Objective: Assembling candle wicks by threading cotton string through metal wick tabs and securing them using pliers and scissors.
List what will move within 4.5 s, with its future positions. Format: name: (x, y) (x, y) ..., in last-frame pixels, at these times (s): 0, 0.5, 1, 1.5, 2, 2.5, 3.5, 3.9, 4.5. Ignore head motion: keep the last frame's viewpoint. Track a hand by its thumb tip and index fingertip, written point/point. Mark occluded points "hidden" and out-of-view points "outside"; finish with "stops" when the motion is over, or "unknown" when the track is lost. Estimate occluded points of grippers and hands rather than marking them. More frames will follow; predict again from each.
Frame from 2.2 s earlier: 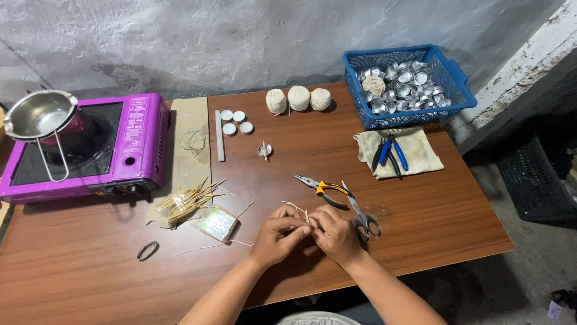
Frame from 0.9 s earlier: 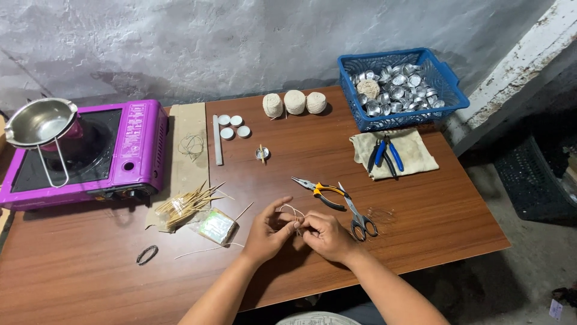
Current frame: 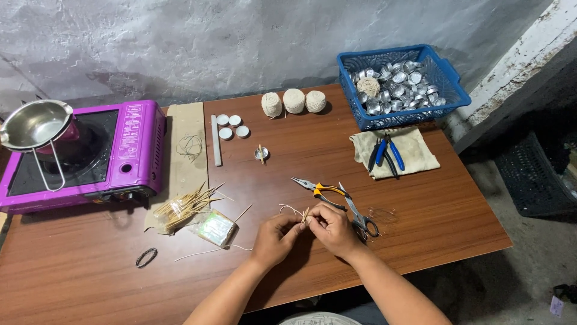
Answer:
black-handled scissors: (359, 218) (359, 218) (359, 218) (358, 218) (378, 201) (401, 201) (317, 257) stops
right hand: (308, 217)/(308, 221) (336, 212)/(332, 197) (364, 199)/(359, 191) (359, 221)/(362, 211) (384, 220)/(383, 201) (407, 219)/(405, 198) (319, 272)/(308, 263) stops

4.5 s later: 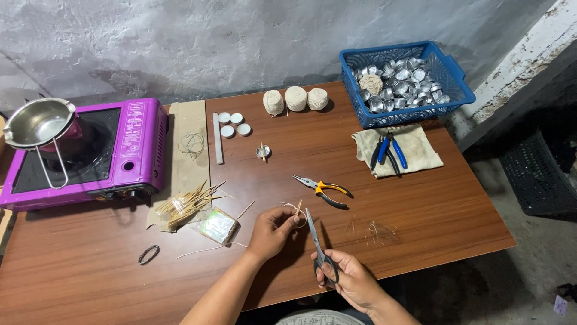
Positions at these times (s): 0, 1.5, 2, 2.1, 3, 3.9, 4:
black-handled scissors: (320, 251) (409, 211) stops
yellow and black needle-nose pliers: (320, 188) (321, 185) (331, 215) (332, 232) (328, 236) stops
left hand: (298, 218)/(302, 217) (297, 214)/(298, 212) (290, 217)/(295, 217) (286, 219)/(290, 217) (289, 224)/(294, 224) stops
right hand: (321, 265)/(312, 257) (327, 198)/(332, 190) (349, 224)/(332, 223) (349, 238)/(326, 237) (341, 242)/(334, 247) stops

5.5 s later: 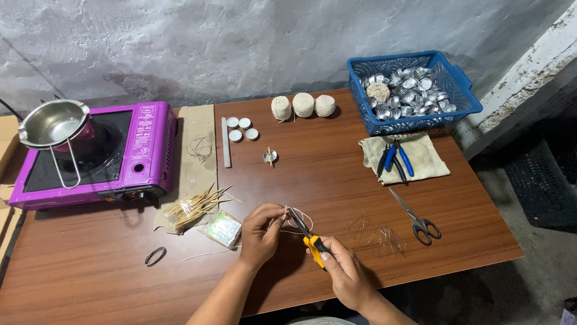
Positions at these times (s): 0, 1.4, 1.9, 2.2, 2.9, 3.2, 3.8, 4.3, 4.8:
small wooden wick-holder stick: (287, 215) (294, 218) (293, 220) (295, 218) (298, 215) (296, 216) (288, 223) (287, 221) (297, 212)
left hand: (283, 216)/(287, 211) (292, 219)/(297, 217) (285, 213)/(280, 195) (289, 218)/(294, 211) (297, 232)/(296, 220) (300, 233)/(299, 227) (282, 217)/(286, 212) (287, 217)/(292, 203) (296, 230)/(302, 222)
right hand: (323, 252)/(310, 248) (318, 249)/(307, 247) (316, 248)/(309, 239) (319, 248)/(318, 235) (318, 245)/(322, 228) (315, 248)/(319, 230) (310, 253)/(301, 246) (310, 253)/(304, 244) (317, 244)/(309, 234)

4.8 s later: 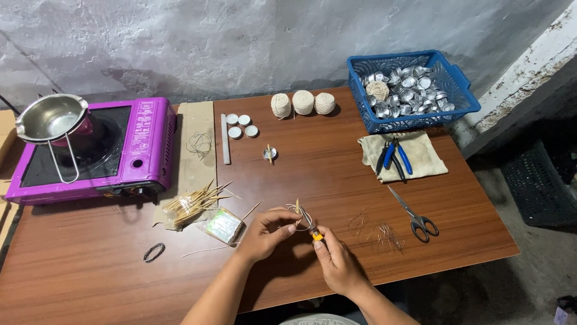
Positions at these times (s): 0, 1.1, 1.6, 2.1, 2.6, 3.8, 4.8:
yellow and black needle-nose pliers: (316, 235) (312, 237) (311, 241) (314, 237) (310, 242) (316, 237) (323, 211)
left hand: (296, 227)/(303, 219) (283, 216)/(289, 213) (268, 208)/(301, 215) (255, 213)/(295, 226) (251, 206)/(299, 206) (289, 231)/(287, 218) (297, 220)/(293, 214)
right hand: (317, 241)/(309, 231) (312, 245)/(307, 234) (312, 250)/(307, 237) (313, 244)/(307, 232) (310, 252)/(306, 239) (314, 247)/(315, 224) (320, 221)/(324, 204)

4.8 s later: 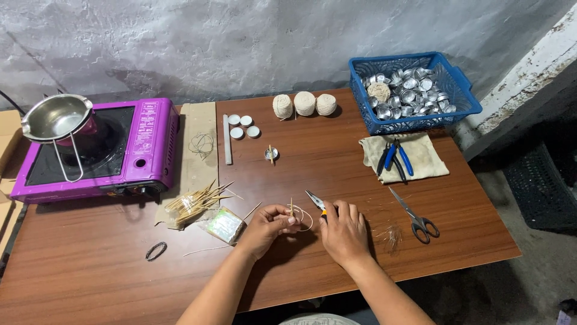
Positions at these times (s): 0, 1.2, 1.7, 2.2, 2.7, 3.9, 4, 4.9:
small wooden wick-holder stick: (291, 209) (306, 227) (306, 229) (307, 226) (309, 222) (304, 221) (304, 217) (307, 221)
left hand: (298, 219)/(294, 213) (304, 232)/(307, 226) (306, 232)/(306, 228) (305, 232)/(308, 227) (312, 231)/(313, 226) (308, 227)/(302, 222) (308, 227)/(304, 214) (310, 226)/(304, 208)
right hand: (321, 221)/(325, 204) (310, 223)/(310, 225) (309, 226)/(310, 231) (309, 226)/(308, 228) (313, 225)/(311, 218) (312, 231)/(305, 222) (313, 230)/(306, 220) (314, 228)/(315, 225)

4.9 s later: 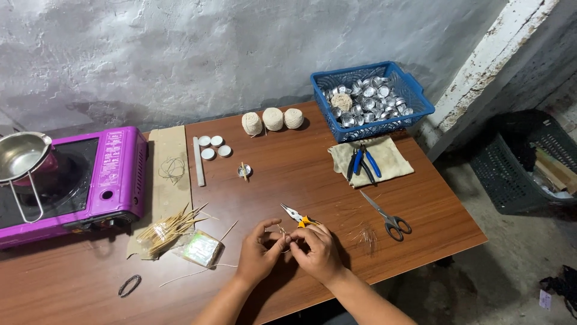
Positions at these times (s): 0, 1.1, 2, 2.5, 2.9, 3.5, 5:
small wooden wick-holder stick: (284, 235) (280, 233) (280, 231) (278, 228) (270, 221) (259, 216) (263, 165)
aluminum tealight cup: hidden hidden hidden (293, 129) (262, 163) stops
left hand: (288, 239)/(280, 223) (283, 235)/(284, 240) (287, 235)/(286, 241) (283, 234)/(283, 238) (275, 229)/(277, 230) (266, 222)/(267, 224) (277, 232)/(276, 231)
right hand: (292, 241)/(292, 238) (350, 126)/(350, 125) (365, 89)/(368, 94) (296, 131)/(296, 130) (265, 164)/(268, 170) (266, 226)/(263, 227) (260, 183)/(270, 159)

